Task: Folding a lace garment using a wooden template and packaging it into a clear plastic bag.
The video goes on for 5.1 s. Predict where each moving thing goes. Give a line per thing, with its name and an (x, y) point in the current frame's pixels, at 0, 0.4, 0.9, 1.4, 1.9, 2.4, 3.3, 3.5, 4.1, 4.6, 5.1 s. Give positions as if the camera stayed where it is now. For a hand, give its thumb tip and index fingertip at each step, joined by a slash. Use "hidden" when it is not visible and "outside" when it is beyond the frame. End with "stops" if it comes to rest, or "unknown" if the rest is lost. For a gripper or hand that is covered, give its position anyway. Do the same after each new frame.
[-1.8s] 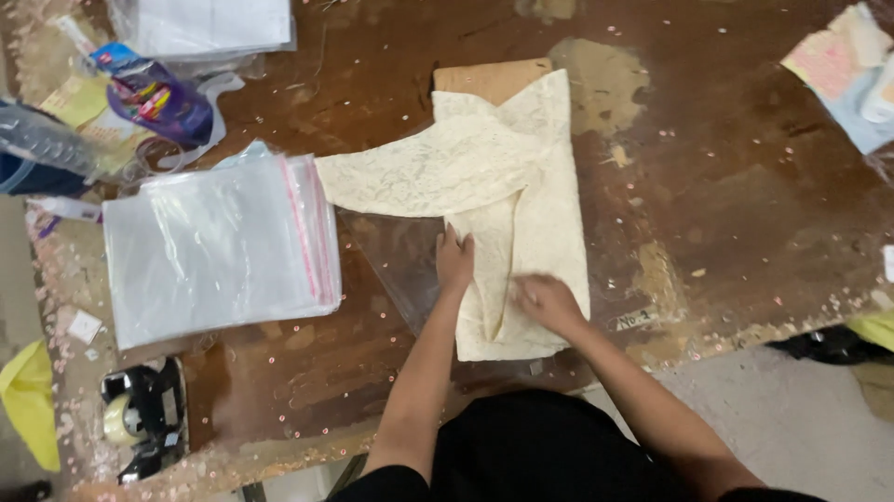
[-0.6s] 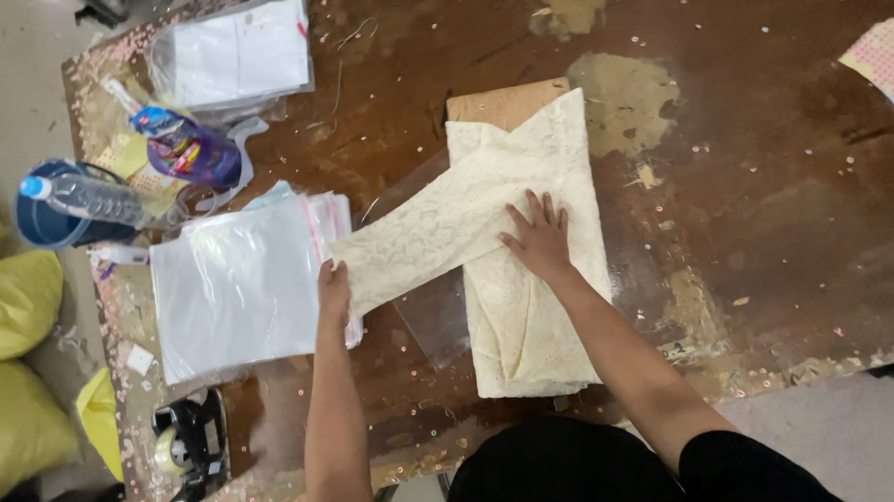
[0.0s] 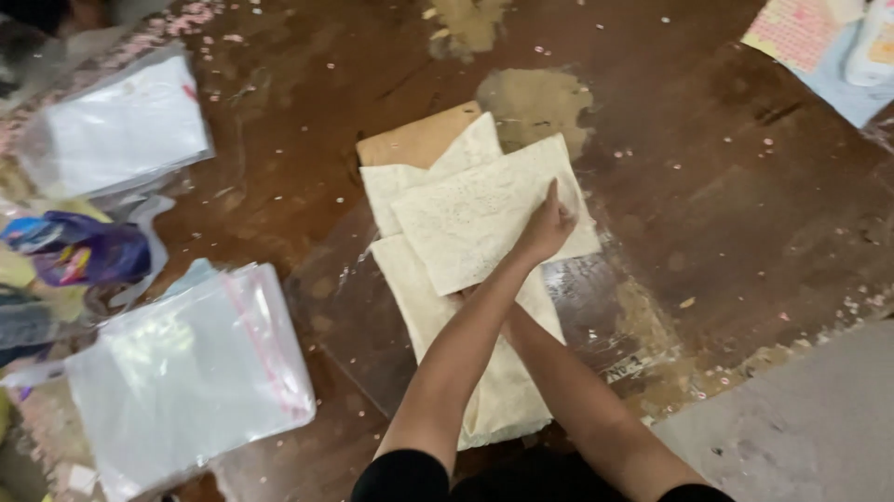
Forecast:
cream lace garment: (468, 272) (466, 282) (461, 295) (464, 295) (474, 318) (481, 315) (454, 223) (448, 207) (437, 231) (451, 304) (479, 341)
wooden template board: (422, 139) (422, 139) (422, 139) (422, 139) (422, 139) (422, 139) (422, 139) (422, 139) (406, 142) (491, 357) (510, 421)
left hand: (572, 225)/(554, 187) (476, 255)/(475, 238) (402, 300)/(387, 283) (460, 330)/(461, 307) (494, 447)/(491, 405) (415, 434)/(431, 397) (388, 241)/(376, 235) (383, 224)/(373, 225) (381, 248)/(364, 242) (366, 378)/(366, 373) (419, 412)/(406, 401)
right hand: (481, 272)/(481, 245) (472, 299)/(473, 275) (444, 278)/(446, 266) (436, 297)/(432, 276) (491, 449)/(482, 409) (585, 355)/(560, 331) (507, 216)/(526, 229) (515, 196)/(522, 209) (480, 216)/(495, 206) (520, 282)/(509, 259) (568, 322)/(587, 312)

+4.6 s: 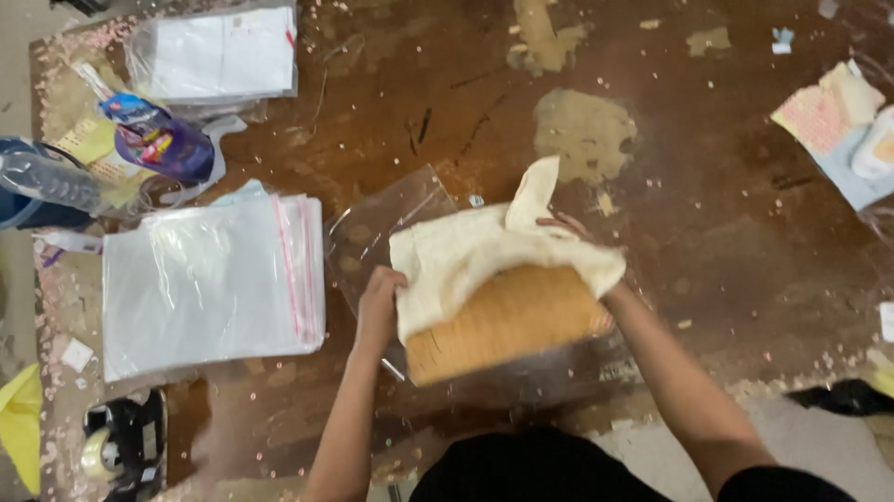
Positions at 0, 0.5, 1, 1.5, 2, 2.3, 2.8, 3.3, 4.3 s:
cream lace garment: (489, 254) (500, 300) (492, 310) (490, 303) (498, 297) (497, 294) (498, 304) (506, 303) (497, 297)
wooden template board: (506, 318) (507, 381) (506, 398) (506, 394) (519, 386) (519, 386) (519, 386) (519, 386) (494, 380)
left hand: (401, 294)/(404, 287) (432, 347)/(417, 341) (433, 354)/(432, 341) (436, 352)/(428, 343) (556, 266)/(558, 242) (564, 269)/(561, 245) (558, 246)/(558, 245) (566, 244)/(568, 241) (517, 280)/(520, 258)
right hand: (553, 250)/(548, 229) (586, 296)/(604, 293) (540, 322)/(551, 310) (552, 314)/(554, 309) (565, 275)/(583, 250) (573, 294)/(597, 277) (601, 291)/(609, 293) (617, 290)/(616, 279) (515, 377)/(505, 383)

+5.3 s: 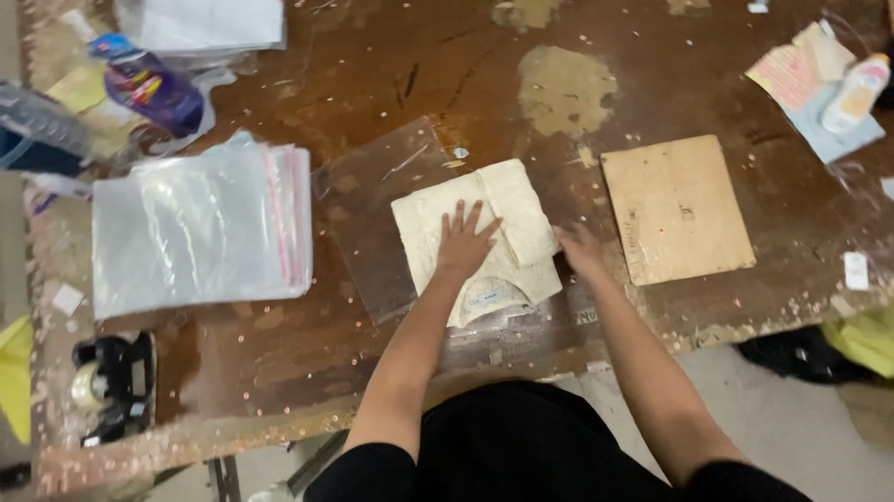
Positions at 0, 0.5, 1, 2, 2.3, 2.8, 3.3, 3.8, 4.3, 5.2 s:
cream lace garment: (475, 240) (481, 263) (502, 254) (564, 294) (573, 274) (566, 282) (507, 280) (510, 265) (502, 273) (520, 265)
clear plastic bag: (374, 206) (374, 206) (374, 206) (443, 186) (449, 181) (451, 182) (441, 140) (410, 159) (429, 165) (471, 200)
left hand: (496, 240)/(500, 221) (437, 281)/(409, 281) (508, 292)/(506, 275) (498, 247)/(507, 227) (492, 235)/(500, 216) (491, 210)/(501, 202) (481, 173)/(502, 169) (450, 201)/(474, 182) (461, 231)/(481, 206) (498, 292)/(515, 269)
right hand: (552, 229)/(576, 226) (519, 259)/(540, 242) (493, 257)/(526, 249) (560, 297)/(581, 294) (563, 280)/(584, 275) (565, 273)/(580, 268) (521, 266)/(529, 266) (511, 250)/(501, 260) (500, 259)/(500, 255) (520, 298)/(531, 283)

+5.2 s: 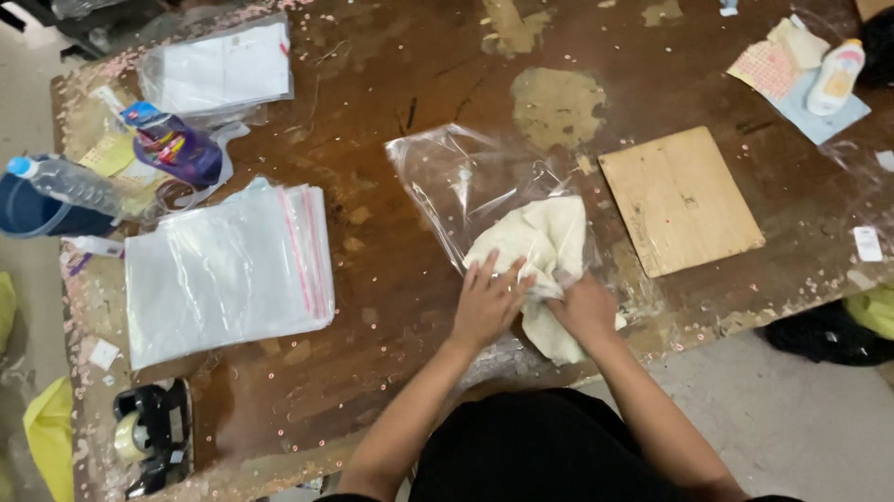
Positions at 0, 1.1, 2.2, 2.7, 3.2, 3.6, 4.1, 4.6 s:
cream lace garment: (542, 268) (525, 269) (513, 273) (493, 264) (499, 272) (499, 270) (492, 270) (507, 242)
clear plastic bag: (486, 212) (521, 259) (509, 273) (494, 269) (484, 281) (487, 279) (486, 278) (498, 251)
left hand: (525, 294)/(538, 271) (501, 288)/(505, 299) (472, 272)/(487, 280) (430, 260)/(407, 258) (490, 254)/(485, 231) (480, 248)/(467, 227) (464, 289)/(421, 284) (544, 273)/(542, 245)
right hand: (546, 299)/(554, 284) (528, 289)/(533, 280) (500, 271)/(514, 258) (507, 285)/(520, 252) (507, 307)/(476, 300) (495, 331)/(503, 283) (517, 303)/(540, 259) (526, 300)/(501, 300)

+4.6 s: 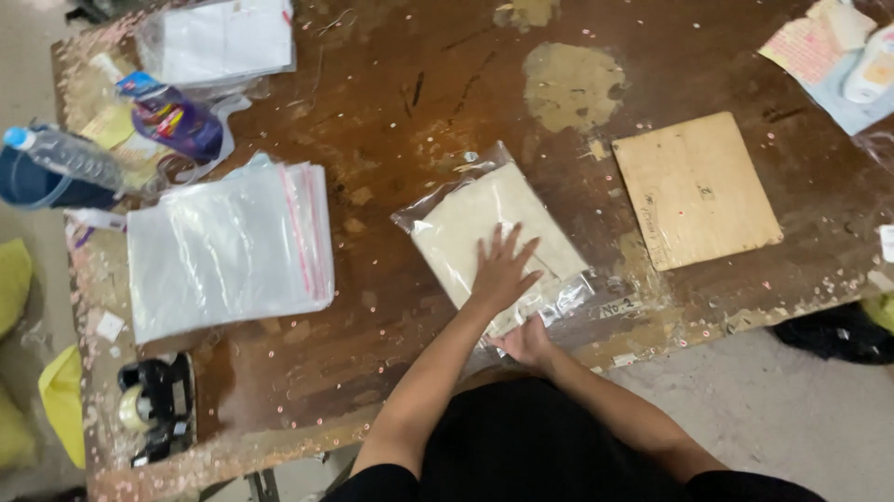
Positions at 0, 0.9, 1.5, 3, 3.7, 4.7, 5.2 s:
cream lace garment: (497, 245) (494, 238) (498, 260) (473, 218) stops
clear plastic bag: (494, 245) (492, 246) (497, 257) (497, 246) (491, 215) (485, 215) (494, 216)
left hand: (540, 272)/(539, 242) (520, 311)/(530, 292) (546, 368)/(550, 350) (470, 344)/(468, 338) (455, 305)/(456, 290) (424, 294)/(437, 266) (451, 309)/(455, 301)
right hand: (522, 295)/(497, 294) (541, 317)/(539, 309) (505, 306)/(498, 276) (480, 348)/(475, 337) (460, 306)/(457, 300) unknown

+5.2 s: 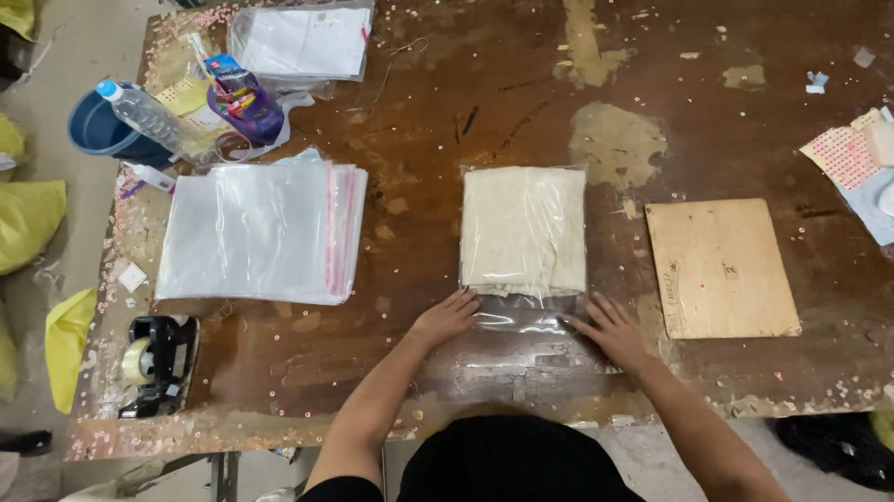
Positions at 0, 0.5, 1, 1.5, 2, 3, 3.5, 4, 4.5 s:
cream lace garment: (524, 231) (524, 249) (517, 250) (493, 278) (489, 257) (480, 215) outside hidden hidden
clear plastic bag: (524, 245) (522, 251) (519, 252) (500, 284) (495, 278) (485, 241) outside hidden hidden
left hand: (464, 326)/(469, 319) (462, 298)/(460, 297) (473, 291)/(464, 292) (560, 304)/(564, 291) (495, 254)/(493, 226) (508, 221)/(516, 209) (490, 241)/(491, 231) (518, 346)/(522, 317) outside
right hand: (591, 330)/(569, 320) (589, 304)/(588, 309) (554, 315)/(568, 288) (505, 352)/(514, 375) (501, 258)/(501, 234) (453, 316)/(437, 300) (551, 104)/(550, 86) (554, 393)/(564, 364) outside

